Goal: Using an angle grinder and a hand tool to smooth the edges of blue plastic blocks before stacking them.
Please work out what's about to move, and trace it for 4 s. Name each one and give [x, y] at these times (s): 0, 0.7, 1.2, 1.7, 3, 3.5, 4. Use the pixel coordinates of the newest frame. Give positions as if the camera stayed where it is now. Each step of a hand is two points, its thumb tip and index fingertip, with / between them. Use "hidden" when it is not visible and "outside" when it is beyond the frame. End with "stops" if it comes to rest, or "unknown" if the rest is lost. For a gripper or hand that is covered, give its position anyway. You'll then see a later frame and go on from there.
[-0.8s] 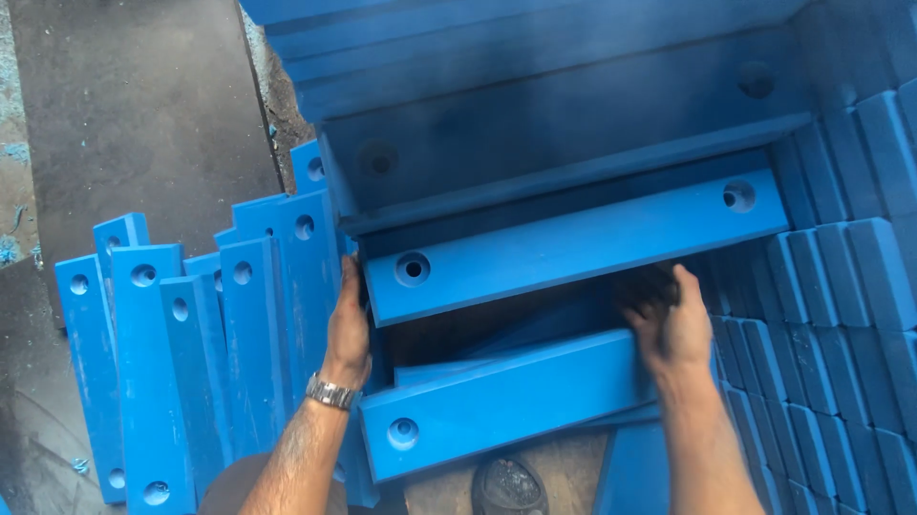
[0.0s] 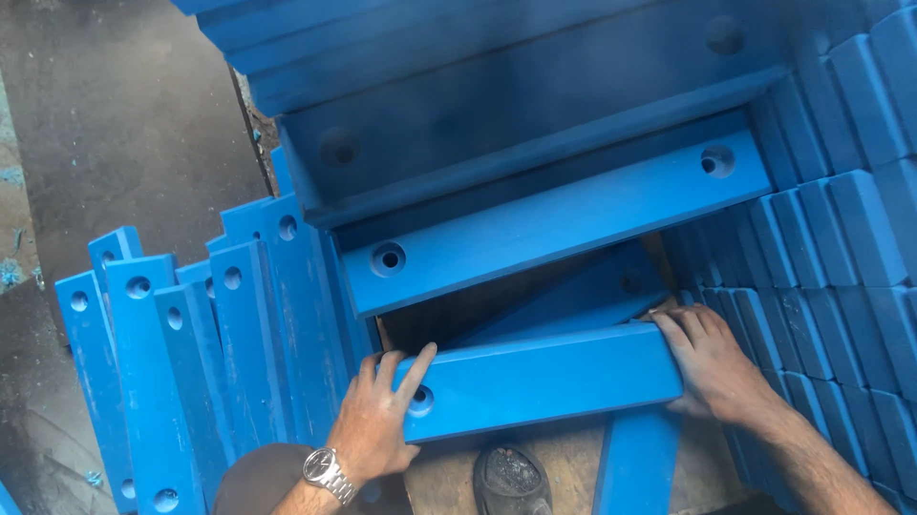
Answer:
blue plastic block with two holes: [537, 381] [511, 96] [545, 90] [544, 75] stops
blue plastic block with two holes: [636, 466] [636, 466] [636, 466] [643, 406] [513, 344] [507, 347] [497, 236]
left hand: [408, 451]/[431, 341] [307, 265]/[255, 112] [367, 205]/[256, 136] [422, 307]/[376, 270] [392, 404]/[355, 395] [390, 423]/[360, 416] unknown
right hand: [662, 406]/[655, 312] [730, 161]/outside [690, 109]/[755, 29] [635, 346]/[688, 315] [503, 376]/[443, 328] [538, 362]/[492, 309] [536, 275]/[434, 146]

